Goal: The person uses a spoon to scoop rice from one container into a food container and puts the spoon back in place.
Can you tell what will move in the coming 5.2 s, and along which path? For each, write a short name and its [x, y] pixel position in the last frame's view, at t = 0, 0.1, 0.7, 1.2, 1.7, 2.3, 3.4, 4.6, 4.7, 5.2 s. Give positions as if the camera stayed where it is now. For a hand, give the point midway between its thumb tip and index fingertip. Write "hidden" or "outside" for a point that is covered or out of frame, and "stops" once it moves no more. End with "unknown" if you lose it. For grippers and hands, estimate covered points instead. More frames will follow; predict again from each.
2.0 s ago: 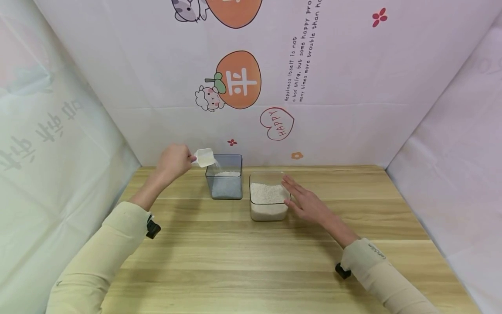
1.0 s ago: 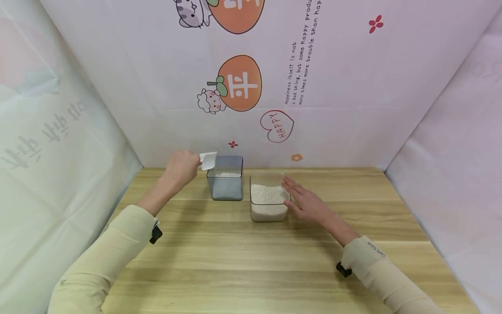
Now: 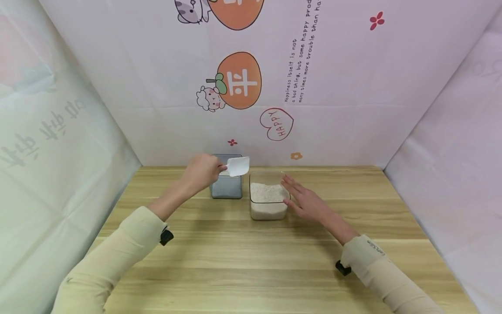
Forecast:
white plastic scoop: [237, 166] [241, 168] [263, 174] [263, 183] [263, 191] [262, 194] [261, 193] [265, 190] stops
left hand: [228, 171] [232, 172] [254, 178] [265, 184] [265, 186] [267, 193] [260, 194] [258, 194] [258, 194] [253, 192]

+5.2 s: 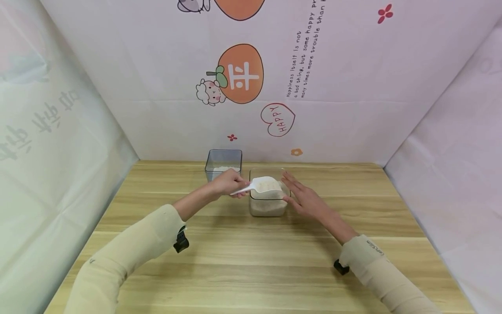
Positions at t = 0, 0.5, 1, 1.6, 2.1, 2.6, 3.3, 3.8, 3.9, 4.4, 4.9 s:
white plastic scoop: [264, 185] [260, 181] [253, 177] [235, 165] [222, 161] [210, 160] [204, 160] [204, 158] stops
left hand: [254, 189] [249, 187] [241, 182] [225, 171] [211, 168] [200, 167] [196, 164] stops

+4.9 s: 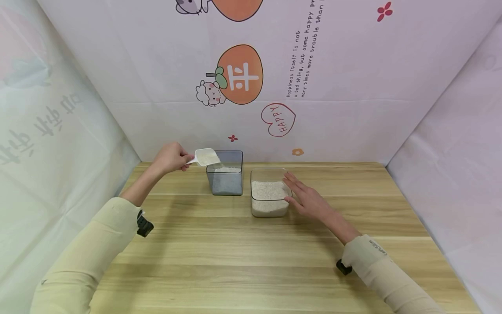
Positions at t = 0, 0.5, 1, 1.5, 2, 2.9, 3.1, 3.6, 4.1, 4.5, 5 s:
white plastic scoop: [206, 157] [205, 157] [204, 156] [205, 156] [206, 157] [218, 160] [228, 162] [259, 173] [269, 185] [268, 191] [268, 191]
left hand: [196, 162] [195, 162] [194, 162] [195, 161] [197, 160] [209, 163] [218, 164] [250, 172] [267, 182] [270, 187] [272, 188]

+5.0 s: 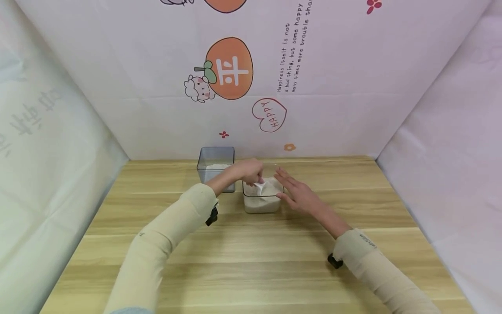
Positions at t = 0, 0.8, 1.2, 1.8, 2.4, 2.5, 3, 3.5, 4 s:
white plastic scoop: [260, 188] [261, 187] [260, 185] [253, 181] [242, 172] [240, 171] [223, 163] [207, 155] [207, 156]
left hand: [264, 184] [256, 187] [252, 186] [243, 185] [230, 179] [228, 179] [212, 170] [198, 161] [198, 161]

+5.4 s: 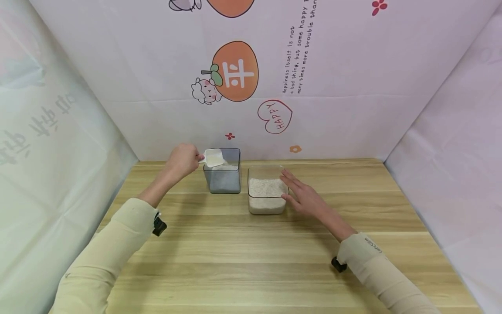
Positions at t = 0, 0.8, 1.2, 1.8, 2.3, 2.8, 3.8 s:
white plastic scoop: [213, 157] [217, 159] [217, 160] [222, 157] [232, 162] [246, 167] [261, 186]
left hand: [206, 161] [210, 163] [210, 165] [212, 165] [223, 167] [235, 171] [254, 181]

